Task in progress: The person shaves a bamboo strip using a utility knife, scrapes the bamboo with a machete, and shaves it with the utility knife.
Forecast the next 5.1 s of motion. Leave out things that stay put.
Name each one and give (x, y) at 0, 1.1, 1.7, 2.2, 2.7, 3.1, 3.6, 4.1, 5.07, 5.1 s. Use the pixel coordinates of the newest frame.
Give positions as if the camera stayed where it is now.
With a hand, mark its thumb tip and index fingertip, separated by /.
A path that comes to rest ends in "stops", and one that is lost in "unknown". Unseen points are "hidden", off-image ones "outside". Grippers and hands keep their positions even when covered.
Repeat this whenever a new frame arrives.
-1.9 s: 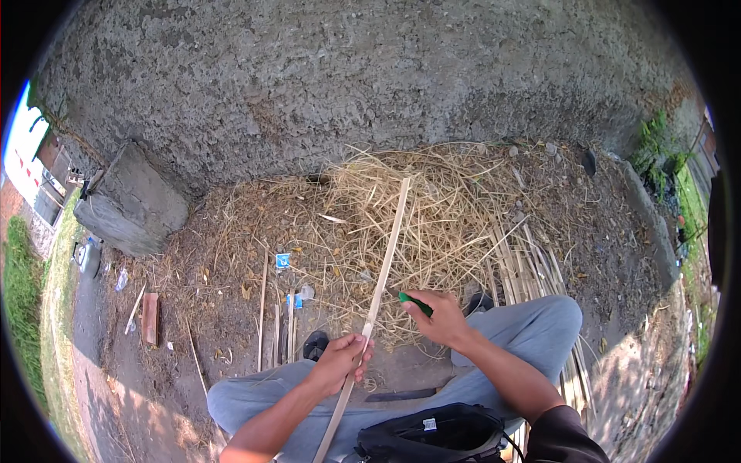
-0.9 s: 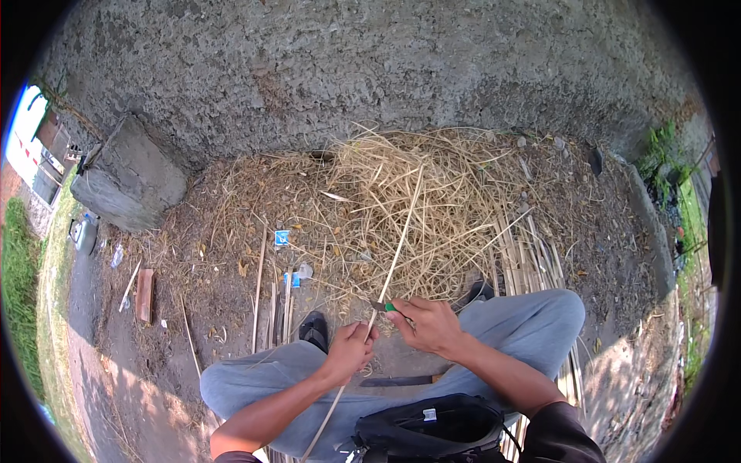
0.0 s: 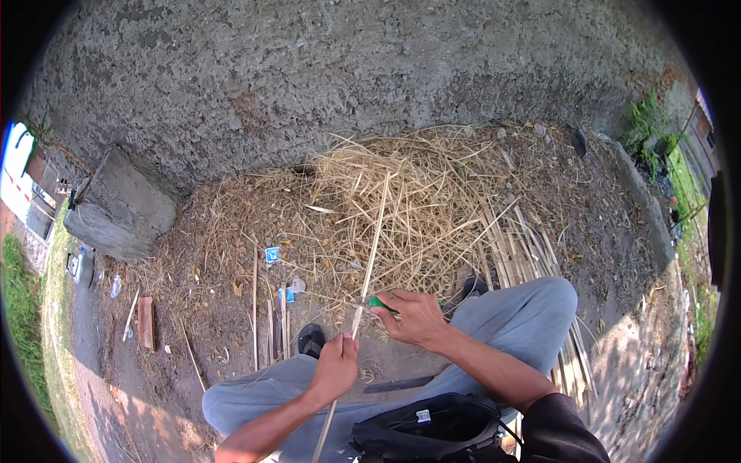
long flat bamboo strip: (358, 317) (340, 340) (368, 301) (362, 324) (355, 335) (360, 362) (362, 366) (330, 330) (361, 317) (360, 318)
green utility knife: (386, 306) (426, 266) (401, 316) (384, 326) (382, 314) (426, 264) (409, 278) (392, 292) (382, 317) (382, 316)
left hand: (349, 340)/(354, 356) (317, 388)/(319, 400) (352, 340)/(357, 353) (364, 347)/(354, 359) (363, 371)/(350, 372) (355, 396)/(344, 395) (330, 407)/(324, 406) (314, 365)/(321, 379) (351, 326)/(357, 346) (350, 327)/(356, 346)
right hand: (378, 309)/(382, 295) (410, 262)/(413, 266) (392, 320)/(390, 304) (379, 332)/(378, 316) (380, 312)/(382, 298) (420, 263)/(421, 255) (440, 264)/(445, 271) (386, 289)/(382, 298) (377, 323)/(376, 310) (376, 322)/(375, 308)

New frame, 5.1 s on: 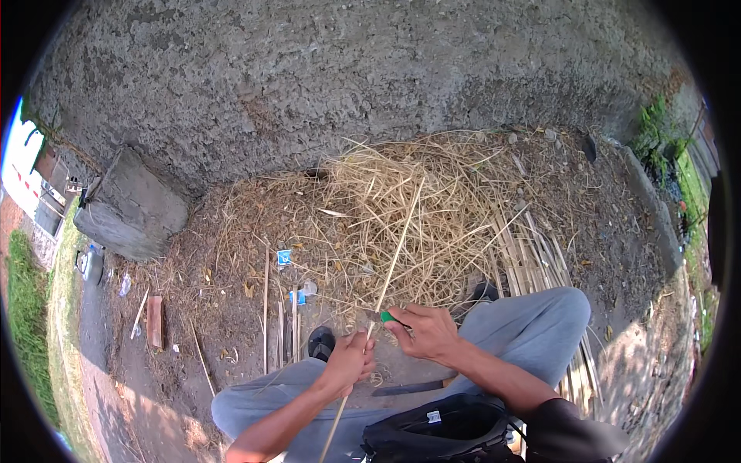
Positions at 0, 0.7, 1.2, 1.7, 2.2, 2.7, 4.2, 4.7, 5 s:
long flat bamboo strip: (374, 321) (393, 337) (382, 321) (381, 322) (378, 332) (371, 333) (307, 309) (323, 294) (322, 300)
green utility knife: (396, 319) (468, 248) (398, 327) (399, 328) (409, 302) (409, 294) (469, 267) (452, 285) (439, 302)
left hand: (364, 329)/(369, 349) (373, 360)/(371, 380) (365, 337)/(370, 358) (366, 340)/(369, 361) (365, 352)/(366, 373) (351, 362)/(354, 383) (271, 345)/(266, 353) (311, 298)/(302, 306) (315, 302)/(307, 308)
right hand: (390, 325)/(389, 312) (457, 247)/(459, 247) (392, 331)/(391, 315) (395, 330)/(396, 315) (403, 304)/(403, 291) (402, 296)/(405, 285) (450, 271)/(455, 264) (443, 288)/(446, 278) (436, 302)/(435, 295)

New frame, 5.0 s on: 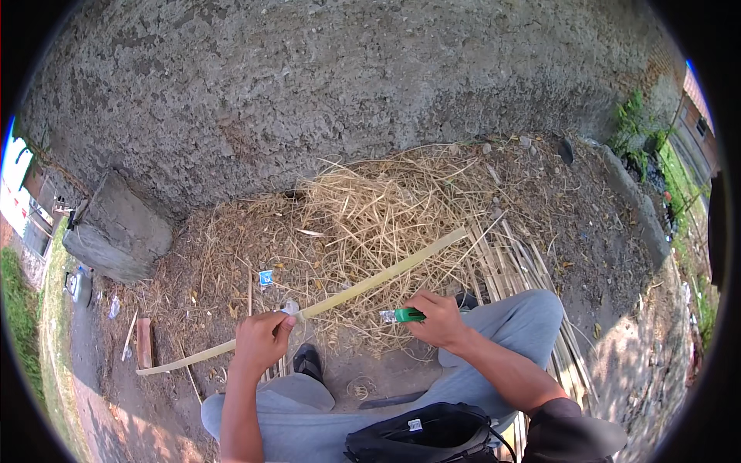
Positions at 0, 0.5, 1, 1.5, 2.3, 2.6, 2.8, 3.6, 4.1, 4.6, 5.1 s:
long flat bamboo strip: (299, 317) (298, 327) (284, 327) (248, 303) (270, 188) (277, 174) (274, 175) (281, 176) (295, 218) (340, 257) (356, 290)
green utility knife: (412, 315) (411, 301) (411, 301) (409, 293) (424, 279) (426, 277) (427, 278) (383, 320) (419, 280) (415, 271) (384, 311)
left hand: (292, 319)/(285, 325) (315, 327)/(308, 322) (314, 324)/(305, 316) (286, 313)/(279, 307) (266, 312)/(260, 293) (270, 314)/(260, 292) (269, 309)/(256, 287) (348, 295)/(349, 282) (305, 302)/(313, 298) (321, 352)/(336, 356) (338, 360)/(346, 365)
right hand: (409, 315)/(407, 308) (403, 302)/(393, 288) (407, 298)/(397, 287) (389, 299)/(402, 297) (396, 287)/(412, 292) (398, 285)/(411, 288) (399, 285)/(415, 291) (355, 325)/(355, 318) (409, 268)/(405, 262) (409, 276)/(406, 264) (373, 318)/(383, 307)

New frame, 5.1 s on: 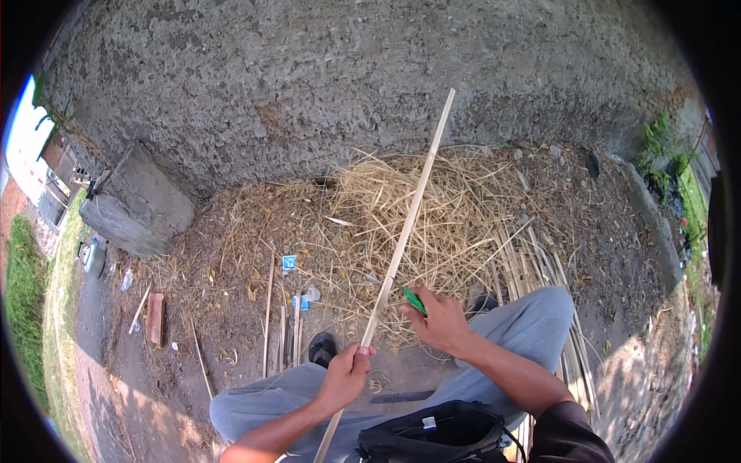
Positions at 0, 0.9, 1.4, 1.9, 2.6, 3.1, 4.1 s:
long flat bamboo strip: (389, 280) (403, 281) (398, 289) (407, 293) (408, 318) (384, 336) (396, 282)
green utility knife: (417, 303) (414, 313) (420, 307) (433, 283) (457, 263) (456, 260) (410, 323)
left hand: (364, 350)/(371, 356) (398, 362)/(385, 364) (393, 369)/(382, 367) (388, 382)/(379, 376) (349, 430)/(344, 425) (312, 446)/(308, 445) (360, 358)/(374, 372)
right hand: (406, 309)/(416, 299) (414, 314)/(418, 310) (420, 308)/(421, 308) (436, 281)/(438, 285) (459, 262)/(459, 266) (463, 265)/(465, 267) (413, 326)/(410, 320)

